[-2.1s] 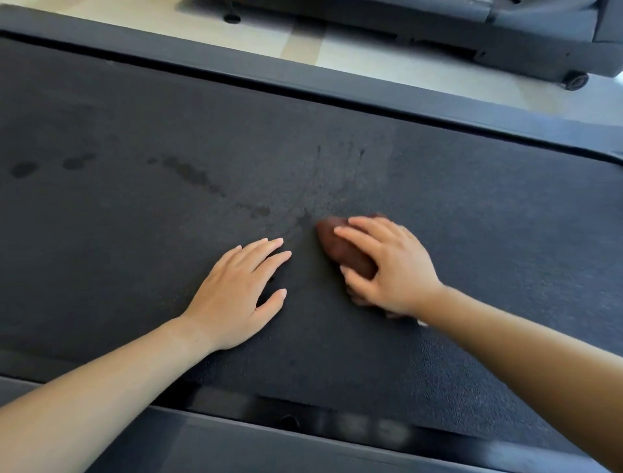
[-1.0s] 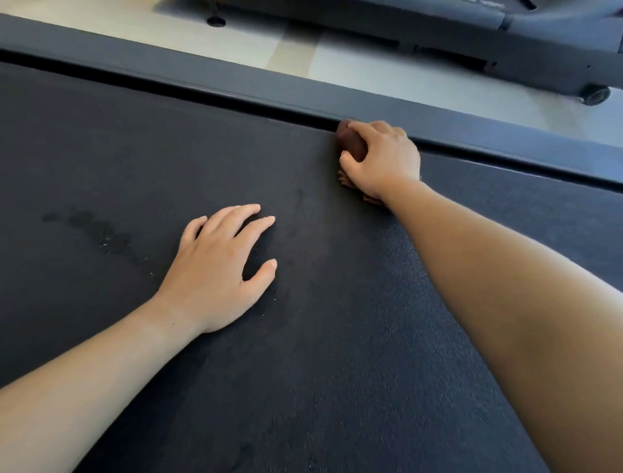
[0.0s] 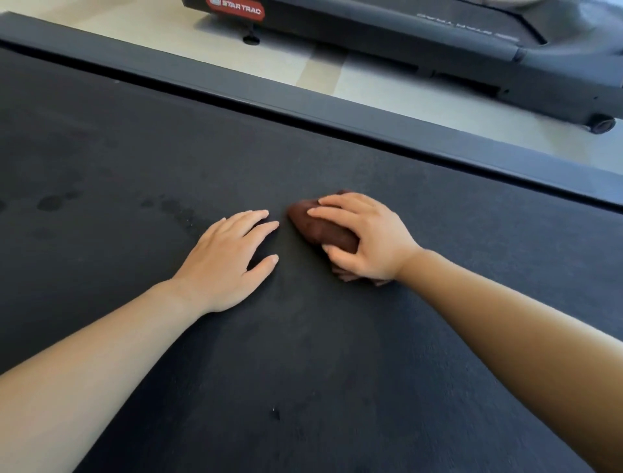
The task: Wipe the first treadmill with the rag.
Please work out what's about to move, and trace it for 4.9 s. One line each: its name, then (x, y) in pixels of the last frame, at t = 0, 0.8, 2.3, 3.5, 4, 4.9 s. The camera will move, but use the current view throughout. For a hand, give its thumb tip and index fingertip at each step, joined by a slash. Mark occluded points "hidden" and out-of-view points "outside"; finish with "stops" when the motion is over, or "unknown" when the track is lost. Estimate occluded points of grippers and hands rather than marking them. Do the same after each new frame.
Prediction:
brown rag: (329, 231) (339, 223) (261, 304) (267, 227) (287, 150) (288, 144)
left hand: (277, 253)/(276, 220) (272, 244)/(271, 212) (157, 381)/(167, 326) (207, 237)/(218, 203) stops
right hand: (327, 247)/(315, 213) (327, 231)/(331, 200) (241, 320)/(248, 273) (247, 230)/(267, 200) (274, 147)/(291, 130) (275, 142)/(290, 126)

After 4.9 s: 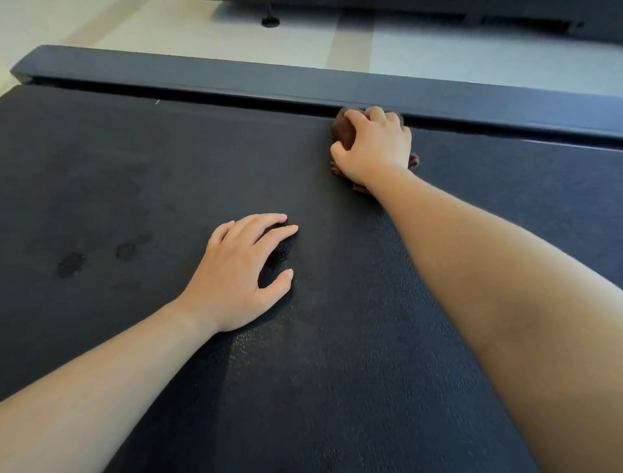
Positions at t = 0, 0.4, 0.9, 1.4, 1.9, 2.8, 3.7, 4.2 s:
brown rag: (350, 142) (309, 285) (305, 271) (280, 295) (309, 150) (236, 351) (270, 136) (206, 379)
left hand: (290, 269)/(294, 228) (232, 297)/(244, 252) (239, 293)/(247, 250) (227, 281)/(238, 240) (248, 217)/(250, 185) (179, 289)/(187, 247) (176, 269)/(190, 229) (176, 271)/(186, 234)
right hand: (337, 143)/(350, 121) (291, 308)/(303, 258) (281, 280)/(307, 241) (259, 305)/(283, 261) (293, 148)/(307, 123) (206, 382)/(225, 320) (251, 135)/(267, 110) (175, 409)/(206, 347)

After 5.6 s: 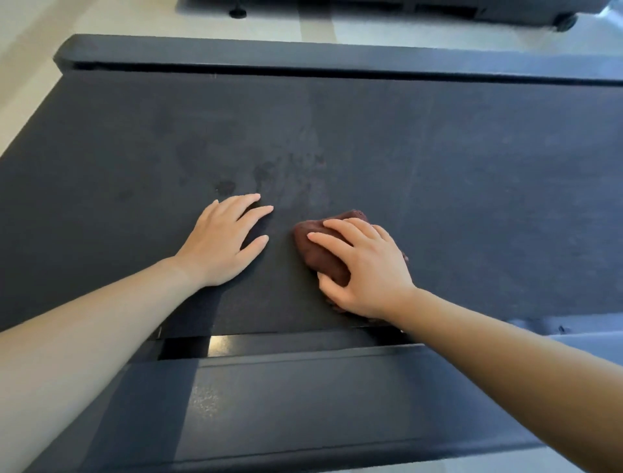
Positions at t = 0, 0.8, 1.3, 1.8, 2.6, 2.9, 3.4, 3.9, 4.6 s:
brown rag: (329, 254) (293, 190) (271, 135) (272, 118) (263, 139) (254, 152) (237, 87) (244, 165) (209, 153)
left hand: (263, 236)/(268, 207) (250, 225)/(249, 192) (245, 197)/(243, 170) (232, 138)/(225, 122) (219, 156)/(217, 133) (201, 159)/(200, 137) (201, 159)/(202, 138) (200, 160)/(199, 139) (175, 229)/(173, 197)
right hand: (321, 270)/(314, 235) (277, 191)/(288, 165) (259, 141)/(265, 117) (259, 117)/(267, 95) (251, 146)/(257, 122) (239, 157)/(244, 132) (224, 88)/(228, 68) (234, 178)/(237, 152) (195, 158)/(199, 132)

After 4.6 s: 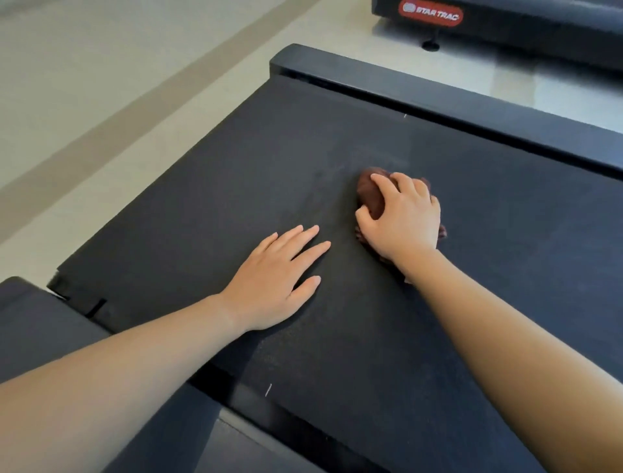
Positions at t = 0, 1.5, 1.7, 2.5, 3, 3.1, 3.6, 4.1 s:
brown rag: (377, 203) (338, 225) (363, 176) (351, 153) (293, 163) (307, 144) (338, 107) (250, 183)
left hand: (318, 276)/(328, 239) (284, 213)/(292, 183) (308, 174)/(310, 150) (303, 171)/(312, 151) (261, 150)/(270, 128) (266, 146)/(274, 125) (266, 145)/(275, 126) (212, 171)/(225, 148)
right hand: (362, 204)/(375, 177) (323, 222)/(345, 197) (348, 171)/(367, 149) (336, 151)/(356, 131) (277, 159)/(303, 142) (291, 138)/(314, 120) (325, 104)/(343, 87) (233, 191)/(255, 165)

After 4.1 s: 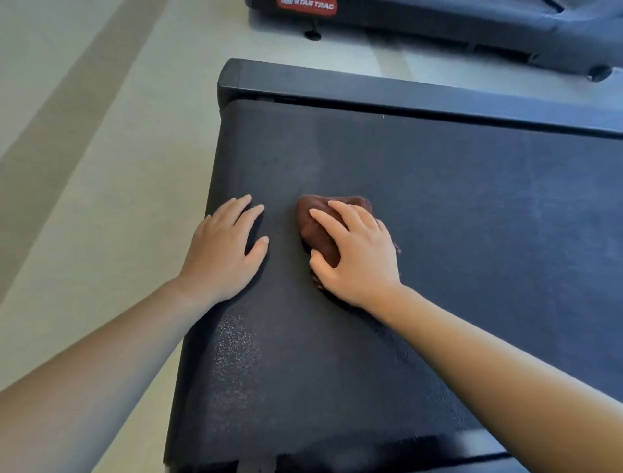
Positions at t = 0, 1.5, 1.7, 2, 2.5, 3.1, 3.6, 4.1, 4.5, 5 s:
brown rag: (327, 234) (262, 160) (249, 156) (238, 130) (283, 246) (282, 316) (237, 251) (251, 322) (397, 351) (411, 353)
left hand: (262, 236)/(258, 204) (241, 234)/(229, 194) (234, 251)/(225, 209) (233, 253)/(225, 211) (233, 255)/(224, 217) (212, 396)/(201, 336) (197, 438)/(192, 372) (196, 432)/(186, 369) (328, 432)/(329, 367) (339, 427)/(348, 364)
right hand: (316, 250)/(316, 213) (249, 169)/(249, 137) (236, 158)/(237, 128) (226, 134)/(230, 107) (267, 261)/(274, 223) (264, 341)/(265, 289) (215, 261)/(225, 219) (231, 348)/(235, 294) (390, 373)/(394, 319) (401, 374)/(403, 323)

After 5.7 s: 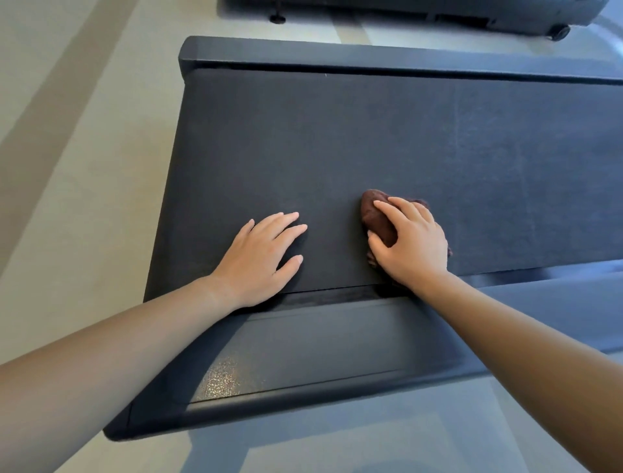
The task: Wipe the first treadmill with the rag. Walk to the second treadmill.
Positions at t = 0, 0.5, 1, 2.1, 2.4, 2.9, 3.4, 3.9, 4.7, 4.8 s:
brown rag: (386, 224) (255, 229) (204, 226) hidden hidden hidden hidden outside outside outside
left hand: (298, 254)/(304, 224) (182, 263)/(183, 227) (122, 237)/(129, 200) unknown
right hand: (370, 231)/(377, 203) (236, 242)/(242, 203) (191, 222)/(188, 194) unknown

